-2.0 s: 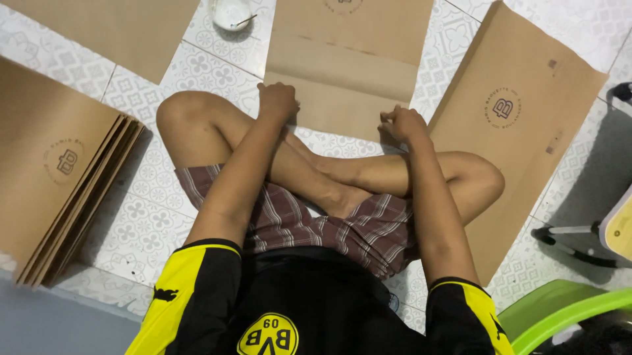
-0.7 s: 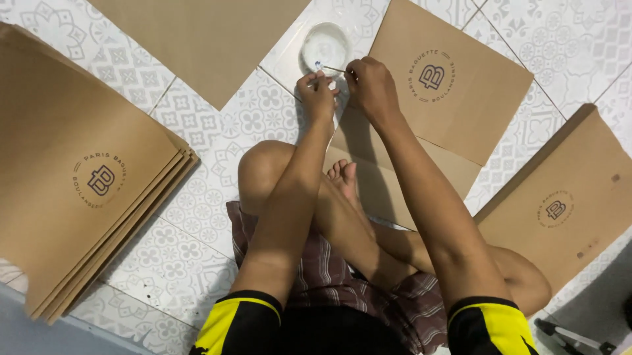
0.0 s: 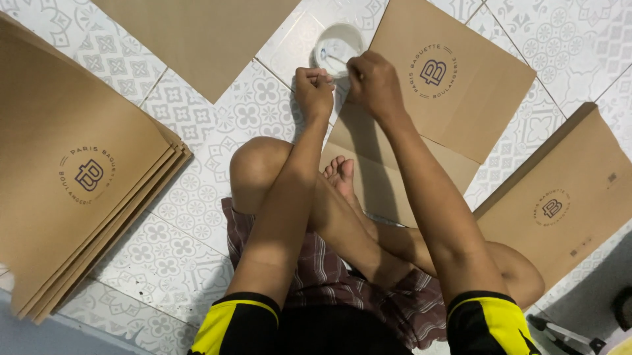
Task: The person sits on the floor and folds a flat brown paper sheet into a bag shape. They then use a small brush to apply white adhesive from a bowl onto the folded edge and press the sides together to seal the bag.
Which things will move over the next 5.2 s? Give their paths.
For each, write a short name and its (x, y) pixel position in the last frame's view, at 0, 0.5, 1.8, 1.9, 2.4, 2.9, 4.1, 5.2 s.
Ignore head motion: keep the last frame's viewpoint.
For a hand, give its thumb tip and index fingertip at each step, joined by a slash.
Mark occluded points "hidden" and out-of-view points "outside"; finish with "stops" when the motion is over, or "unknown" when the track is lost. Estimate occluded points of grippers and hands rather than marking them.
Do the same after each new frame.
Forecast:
brown paper bag sheet with logo: (425, 116) (425, 116) (427, 129) (431, 133) (441, 130) (445, 123) stops
small glue brush: (337, 60) (350, 59) (397, 154) (392, 167) (437, 151) (479, 131) (486, 128) (463, 127)
left hand: (320, 75)/(320, 73) (324, 78)/(325, 74) (344, 98)/(333, 89) (349, 111)/(335, 95) (359, 141)/(358, 111) (370, 152)/(361, 93) (374, 149)/(364, 90) (368, 149)/(361, 91)
right hand: (357, 71)/(351, 75) (364, 70)/(358, 70) (402, 172)/(399, 171) (399, 183)/(396, 181) (443, 168)/(442, 167) (487, 147)/(485, 147) (493, 143)/(491, 142) (471, 143)/(465, 144)

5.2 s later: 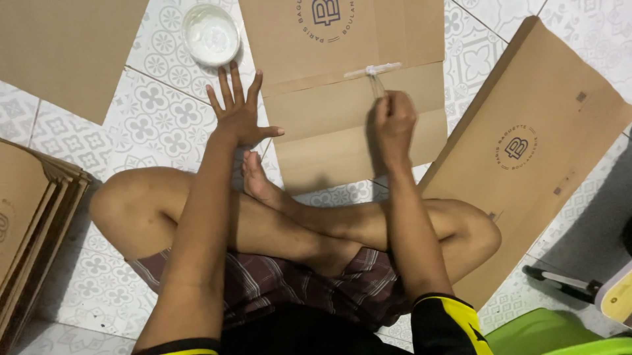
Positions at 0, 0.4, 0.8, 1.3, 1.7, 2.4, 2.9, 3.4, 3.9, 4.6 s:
small glue brush: (377, 83) (356, 86) (341, 89) (345, 94) (316, 98) (298, 100) (340, 91) (415, 74) (432, 74) (441, 67)
right hand: (389, 99)/(384, 101) (368, 103)/(364, 103) (354, 105)/(350, 104) (356, 108)/(352, 109) (328, 113)/(327, 111) (307, 115)/(306, 113) (349, 106)/(345, 107) (426, 87)/(424, 89) (440, 90)/(439, 85) (448, 77)/(441, 78)

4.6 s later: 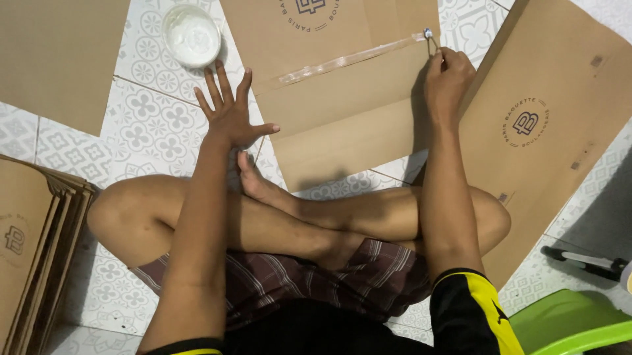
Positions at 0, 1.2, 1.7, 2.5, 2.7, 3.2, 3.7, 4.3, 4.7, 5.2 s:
small glue brush: (434, 43) (357, 67) (287, 90) (256, 96) (255, 96) (259, 95) (332, 71) (436, 40) (439, 39) (424, 42)
right hand: (442, 54)/(436, 56) (367, 76)/(364, 81) (297, 101)/(297, 101) (264, 106)/(264, 103) (261, 106)/(262, 104) (267, 102)/(266, 99) (343, 80)/(338, 78) (447, 50)/(447, 67) (448, 52)/(442, 48) (433, 53)/(430, 47)

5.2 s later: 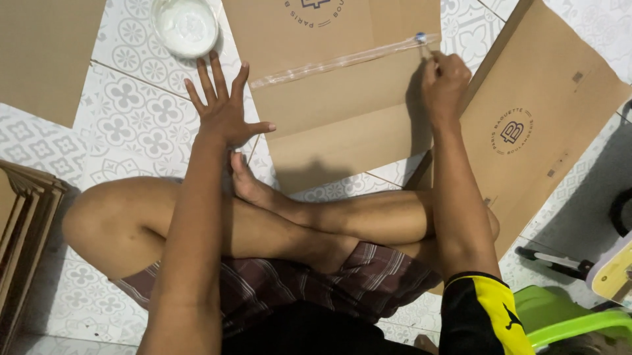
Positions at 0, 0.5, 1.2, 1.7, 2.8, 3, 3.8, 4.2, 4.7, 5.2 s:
small glue brush: (428, 46) (429, 47) (448, 41) (413, 53) (252, 93) (253, 93) (256, 95) (274, 88) (387, 59) (425, 48)
left hand: (276, 129)/(244, 63) (276, 128)/(244, 62) (277, 128)/(244, 64) (275, 128)/(245, 62) (265, 129)/(240, 63) (262, 129)/(239, 63) (269, 129)/(238, 65) (271, 129)/(238, 64) (272, 130)/(241, 62) (275, 126)/(241, 59)
right hand: (436, 58)/(433, 52) (438, 60)/(433, 54) (457, 57)/(451, 52) (419, 68)/(417, 60) (265, 102)/(262, 96) (263, 104)/(261, 99) (268, 105)/(264, 101) (286, 99)/(281, 95) (399, 71)/(394, 66) (439, 59)/(433, 53)

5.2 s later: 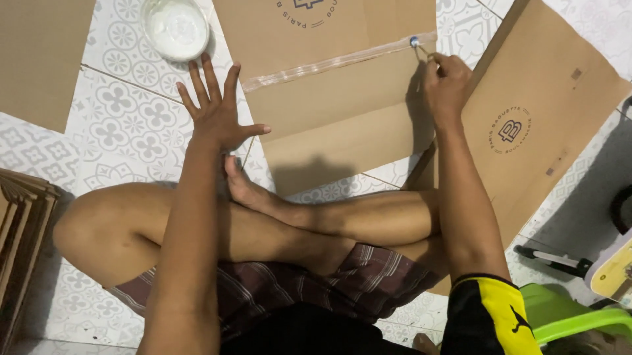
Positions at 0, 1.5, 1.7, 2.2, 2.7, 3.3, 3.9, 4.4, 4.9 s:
small glue brush: (422, 49) (359, 64) (312, 75) (266, 92) (327, 80) (406, 56) (437, 46) (452, 22) (199, 38)
right hand: (436, 61)/(429, 54) (363, 77)/(360, 75) (314, 88)/(312, 86) (267, 104)/(263, 100) (330, 96)/(323, 89) (416, 68)/(410, 65) (447, 56)/(443, 54) (460, 39)/(453, 37) (194, 39)/(193, 43)

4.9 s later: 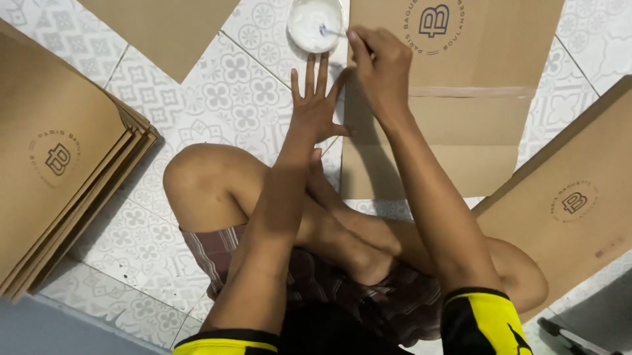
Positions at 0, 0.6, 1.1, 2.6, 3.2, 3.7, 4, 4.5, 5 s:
brown paper bag sheet with logo: (442, 91) (442, 91) (429, 105) (439, 103) (449, 118) (466, 135) (461, 152) (447, 141) (431, 128)
small glue brush: (336, 34) (326, 41) stops
left hand: (355, 134)/(347, 67) (352, 138)/(346, 68) (352, 139)/(353, 61) (350, 142)/(357, 69) (342, 152)/(338, 112) (342, 136)/(353, 130) (344, 145)/(350, 138) (356, 122)/(351, 94) (348, 112)/(335, 87)
right hand: (352, 34)/(346, 37) (471, 129)/(475, 126) (486, 121)/(499, 104) (482, 177)/(512, 156) (524, 187)/(527, 179) (507, 215)/(522, 203) (504, 219)/(507, 215) (522, 201)/(512, 198) (485, 182)/(499, 182)

